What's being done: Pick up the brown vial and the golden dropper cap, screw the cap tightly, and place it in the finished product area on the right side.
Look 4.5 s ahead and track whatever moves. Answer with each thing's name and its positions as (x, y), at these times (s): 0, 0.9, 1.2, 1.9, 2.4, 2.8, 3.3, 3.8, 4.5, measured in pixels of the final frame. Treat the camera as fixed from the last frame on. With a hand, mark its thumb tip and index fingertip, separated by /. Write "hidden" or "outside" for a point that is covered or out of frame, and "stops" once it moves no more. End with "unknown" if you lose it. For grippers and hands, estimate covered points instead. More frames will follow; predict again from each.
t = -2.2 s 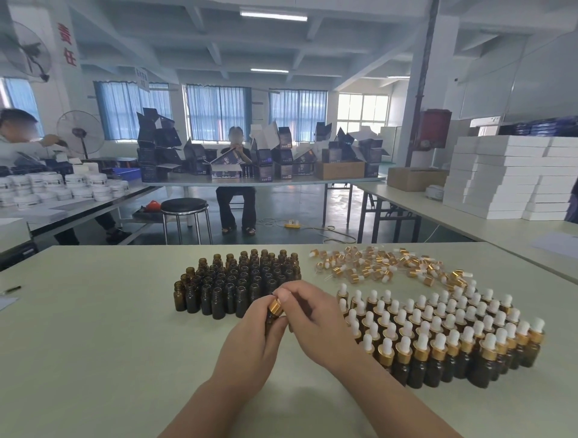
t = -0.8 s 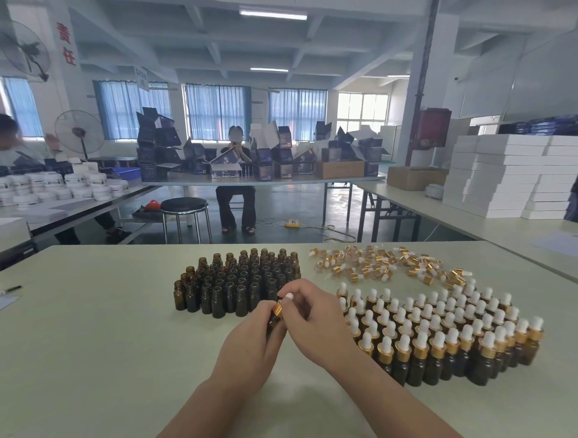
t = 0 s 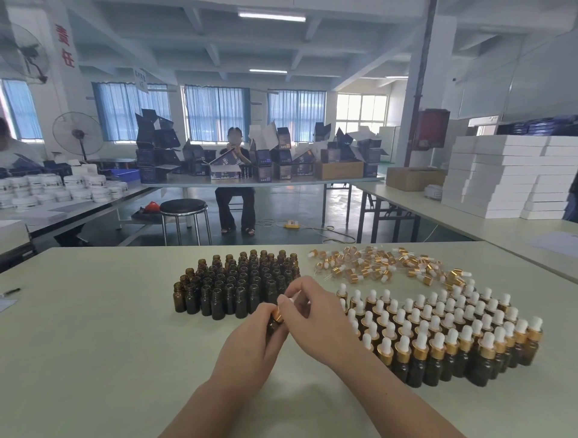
brown glass vial: (273, 325) (273, 325) (301, 292) (329, 307) (329, 308) (329, 308) (329, 308) (329, 308) hidden
golden dropper cap: (280, 313) (285, 310) (305, 275) (330, 292) (331, 291) (331, 291) (331, 291) (331, 291) hidden
brown glass vial: (218, 305) (218, 305) (218, 305) (218, 305) (218, 305) (218, 305) (218, 303) (217, 311) (252, 312)
golden dropper cap: hidden hidden hidden hidden hidden hidden hidden (352, 251) (287, 272)
left hand: (289, 321)/(288, 322) (290, 320)/(287, 325) (276, 313)/(283, 312) (258, 312)/(265, 313) (223, 315)/(201, 290) (228, 314)/(216, 282) (224, 311)/(215, 295) (223, 307)/(214, 308) (265, 304)/(265, 305)
right hand: (279, 295)/(285, 302) (277, 293)/(291, 297) (297, 262)/(302, 265) (327, 277)/(336, 275) (385, 274)/(393, 257) (389, 286)/(392, 269) (384, 290)/(377, 274) (348, 252)/(354, 256) (283, 270)/(283, 265)

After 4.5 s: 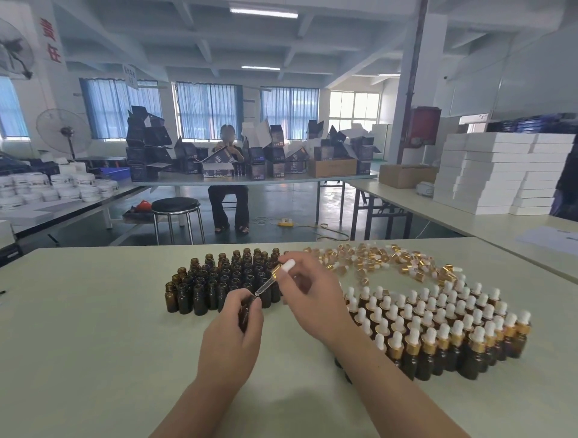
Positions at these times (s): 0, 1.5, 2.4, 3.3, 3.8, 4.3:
brown glass vial: (245, 312) (264, 323) (267, 325) (285, 347) (300, 340) (300, 341)
golden dropper cap: (280, 270) (276, 305) (278, 312) (291, 330) (301, 321) (301, 322)
left hand: (259, 302)/(259, 304) (283, 322)/(277, 313) (287, 327)/(279, 318) (302, 338)/(296, 333) (279, 308)/(279, 301) unknown
right hand: (276, 269)/(276, 263) (274, 280)/(289, 301) (276, 298)/(281, 302) (283, 311)/(304, 319) (293, 306)/(301, 303) unknown

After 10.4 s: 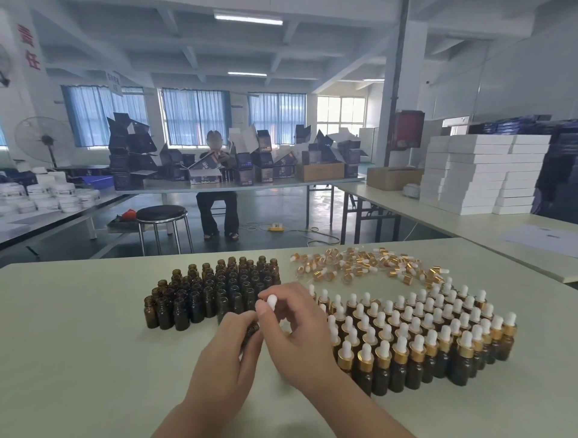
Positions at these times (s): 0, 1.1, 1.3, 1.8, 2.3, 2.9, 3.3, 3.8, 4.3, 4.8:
brown glass vial: (249, 334) (246, 338) (245, 339) (247, 346) (242, 344) (247, 344) (250, 349) (248, 345) (248, 340) (301, 361)
golden dropper cap: (269, 307) (256, 321) (253, 326) (258, 330) (253, 330) (255, 330) (259, 337) (256, 331) (258, 322) (298, 338)
left hand: (263, 330)/(271, 314) (261, 337)/(263, 318) (263, 341)/(261, 317) (267, 346)/(266, 326) (263, 342)/(260, 330) (267, 343)/(258, 336) (272, 347)/(264, 339) (269, 343)/(258, 337) (267, 336)/(259, 332) (255, 331)/(257, 323)
right hand: (260, 301)/(255, 299) (256, 306)/(243, 309) (258, 309)/(243, 306) (250, 314)/(259, 323) (260, 315)/(253, 317) (258, 312)/(257, 322) (252, 309)/(278, 336) (259, 311)/(264, 323) (255, 303)/(259, 308) (282, 320)/(291, 322)

